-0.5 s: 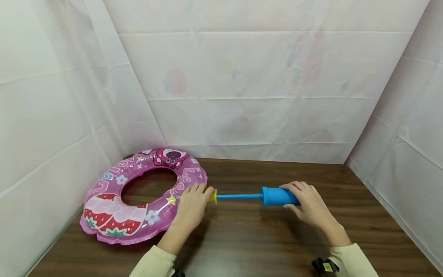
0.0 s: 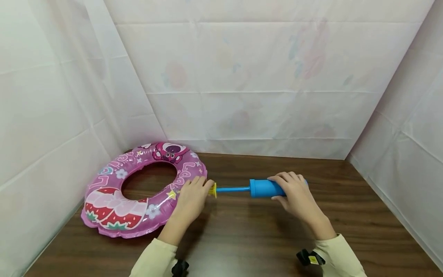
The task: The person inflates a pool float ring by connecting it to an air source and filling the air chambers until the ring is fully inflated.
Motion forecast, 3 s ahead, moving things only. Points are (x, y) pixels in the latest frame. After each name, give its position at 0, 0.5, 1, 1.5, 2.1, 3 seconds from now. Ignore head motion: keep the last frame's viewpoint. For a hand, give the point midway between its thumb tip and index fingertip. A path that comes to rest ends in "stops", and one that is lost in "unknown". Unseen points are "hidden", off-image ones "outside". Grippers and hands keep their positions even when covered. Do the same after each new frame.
blue hand air pump with yellow nozzle: (253, 189) (232, 189) (226, 192) (229, 199) (250, 200) (254, 189)
right hand: (264, 189) (238, 190) (230, 195) (236, 201) (264, 204) (270, 191)

